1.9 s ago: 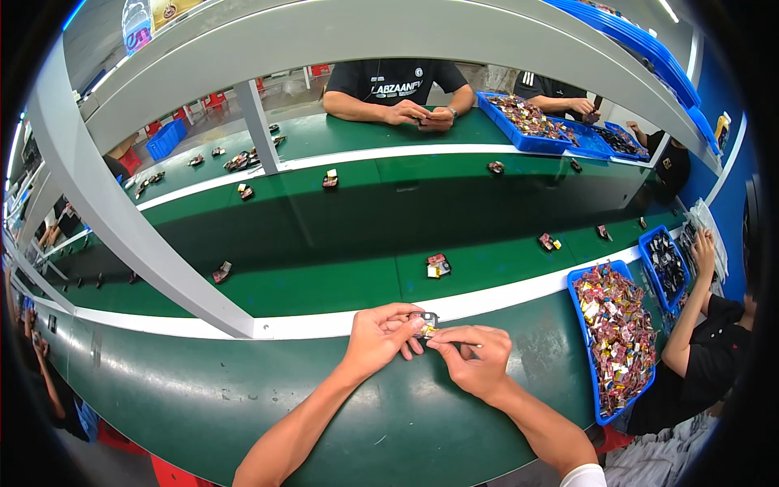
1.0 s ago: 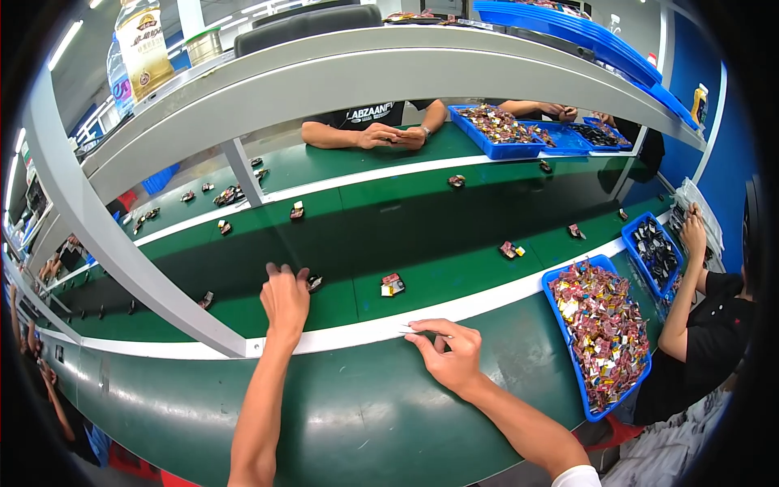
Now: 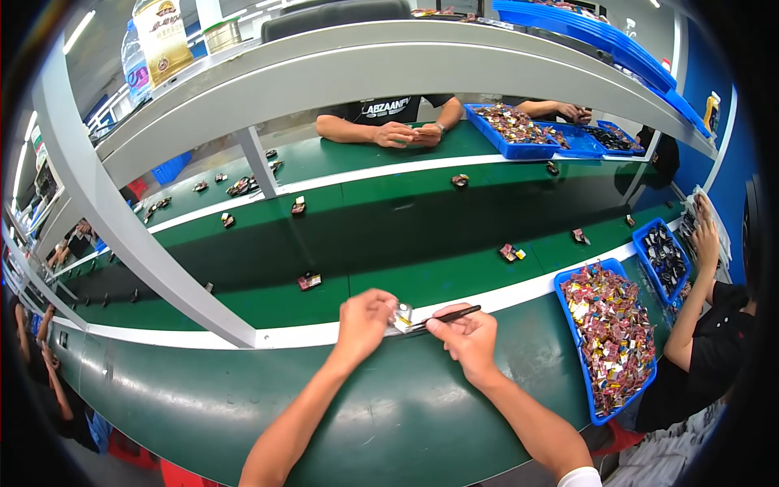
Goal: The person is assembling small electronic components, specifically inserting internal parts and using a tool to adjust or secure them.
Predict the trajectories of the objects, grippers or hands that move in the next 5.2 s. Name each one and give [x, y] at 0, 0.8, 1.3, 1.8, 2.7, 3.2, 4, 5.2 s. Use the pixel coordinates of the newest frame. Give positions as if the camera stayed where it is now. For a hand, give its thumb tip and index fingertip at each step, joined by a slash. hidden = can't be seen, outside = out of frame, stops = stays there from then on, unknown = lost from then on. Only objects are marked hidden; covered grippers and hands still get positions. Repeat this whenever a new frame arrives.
black tweezers: [448, 317] [449, 324] [452, 323] [453, 325] [453, 326] [450, 333] [433, 346] [442, 320]
small black electronic module: [402, 319] [402, 326] [407, 328] [404, 326] [405, 327] [405, 326] [408, 328] [288, 277]
small black electronic module: [511, 253] [511, 253] [511, 253] [511, 253] [511, 253] [511, 253] [511, 253] [427, 281]
left hand: [389, 301]/[392, 302] [407, 320]/[408, 321] [409, 322]/[411, 321] [404, 321]/[413, 314] [406, 324]/[413, 314] [405, 324]/[413, 315] [400, 320]/[404, 315] [413, 275]/[407, 278]
right hand: [429, 324]/[436, 319] [430, 331]/[436, 326] [433, 328]/[437, 326] [431, 332]/[436, 328] [430, 333]/[434, 329] [426, 338]/[430, 332] [420, 341]/[421, 340] [427, 325]/[435, 321]

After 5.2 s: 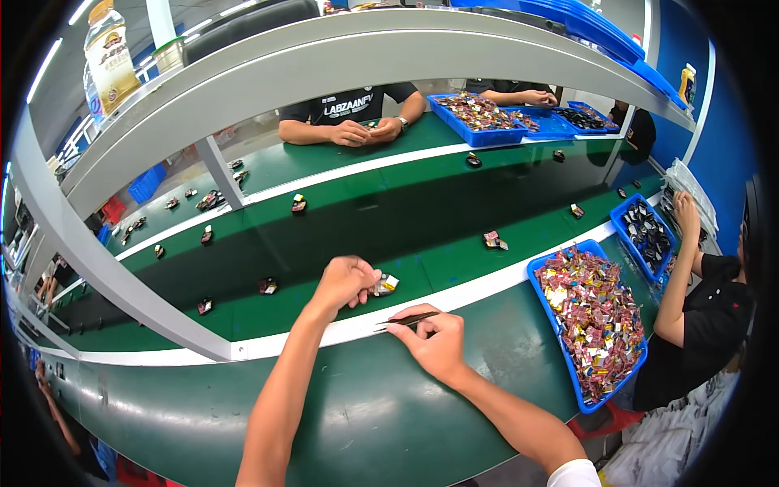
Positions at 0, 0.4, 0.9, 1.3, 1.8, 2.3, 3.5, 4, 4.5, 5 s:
black tweezers: [408, 320] [412, 319] [410, 325] [411, 326] [410, 323] [412, 322] [412, 329] [412, 330] [410, 334] [407, 338]
small black electronic module: [383, 284] [365, 333] [362, 332] [362, 331] [364, 331] [368, 330] [371, 333] [374, 333] stops
left hand: [376, 276]/[371, 280] [375, 318]/[370, 318] [376, 322]/[370, 323] [375, 322]/[368, 323] [376, 324]/[369, 323] [375, 324]/[375, 320] [369, 322]/[378, 320] [370, 324]/[379, 319] [367, 322]/[377, 319] [373, 327]/[379, 317]
right hand: [393, 326]/[400, 321] [399, 323]/[404, 315] [397, 330]/[403, 323] [396, 334]/[402, 328] [394, 329]/[400, 323] [398, 328]/[402, 323] [394, 335]/[398, 330] [393, 336]/[399, 330] [393, 340]/[397, 334] [390, 341]/[394, 338]

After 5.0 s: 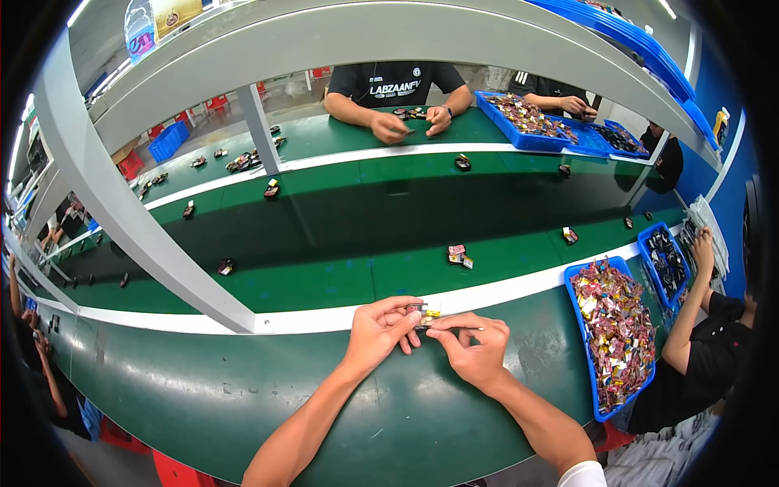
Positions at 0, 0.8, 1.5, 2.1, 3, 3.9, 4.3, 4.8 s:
black tweezers: [453, 328] [443, 344] [444, 322] [442, 325] [456, 314] [461, 309] [462, 308] [461, 316]
small black electronic module: [426, 317] [423, 320] [304, 247] stops
small black electronic module: [459, 256] [459, 256] [459, 256] [443, 268] [413, 316] [420, 316] stops
left hand: [417, 312]/[422, 303] [416, 316]/[417, 310] [311, 230]/[303, 228] [411, 255]/[403, 255] [407, 305]/[405, 306] [413, 311]/[411, 307] [416, 312]/[417, 303] [414, 310]/[420, 306]
right hand: [434, 329]/[439, 326] [432, 336]/[430, 338] [433, 321]/[439, 318] [426, 323]/[433, 319] [442, 317]/[449, 312] [443, 315]/[447, 311] [446, 315]/[449, 311] [440, 323]/[444, 316]

